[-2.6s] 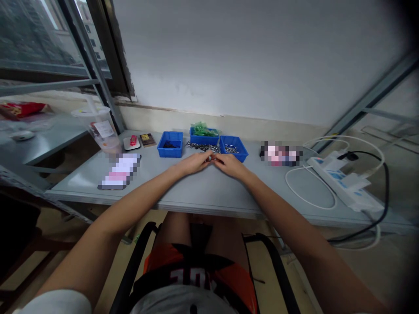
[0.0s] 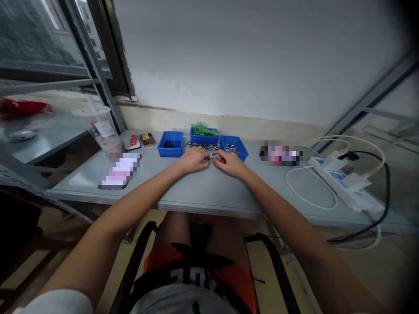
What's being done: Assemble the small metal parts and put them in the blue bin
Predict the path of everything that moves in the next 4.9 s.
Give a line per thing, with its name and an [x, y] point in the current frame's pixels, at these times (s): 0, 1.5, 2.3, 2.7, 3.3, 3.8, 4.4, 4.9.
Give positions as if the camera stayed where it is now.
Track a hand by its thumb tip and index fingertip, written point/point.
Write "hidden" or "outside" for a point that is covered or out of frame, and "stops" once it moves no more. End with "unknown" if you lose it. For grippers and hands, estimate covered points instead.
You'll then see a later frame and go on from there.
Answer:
small silver metal part: [213, 156] [216, 156] [215, 155] [216, 153] [223, 149] [224, 150] [216, 154] [215, 156]
left hand: [209, 162]/[208, 161] [209, 158]/[209, 158] [207, 160]/[208, 160] [181, 137]/[179, 138] [200, 153]/[202, 151] [204, 158]/[204, 158] [204, 157]/[208, 156] [210, 159]/[210, 159]
right hand: [214, 161]/[211, 157] [216, 160]/[214, 160] [215, 158]/[213, 158] [217, 157]/[214, 156] [224, 151]/[221, 149] [224, 151]/[221, 150] [217, 158]/[214, 155] [216, 158]/[213, 160]

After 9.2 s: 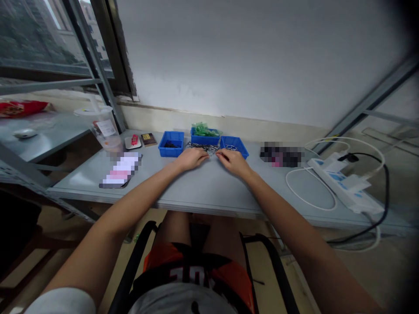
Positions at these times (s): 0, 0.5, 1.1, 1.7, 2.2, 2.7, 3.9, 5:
small silver metal part: [217, 154] [212, 158] [214, 156] [219, 153] [235, 143] [236, 141] hidden hidden
left hand: [208, 157]/[208, 158] [210, 157]/[211, 158] [208, 162]/[208, 163] [204, 156]/[205, 154] [201, 159]/[200, 155] [202, 158]/[200, 157] [204, 145]/[206, 146] [211, 148]/[211, 148]
right hand: [218, 155]/[214, 155] [213, 162]/[210, 164] [216, 158]/[211, 158] [221, 156]/[217, 157] [236, 144]/[234, 144] [237, 143]/[234, 140] [214, 142]/[212, 141] [212, 147]/[212, 149]

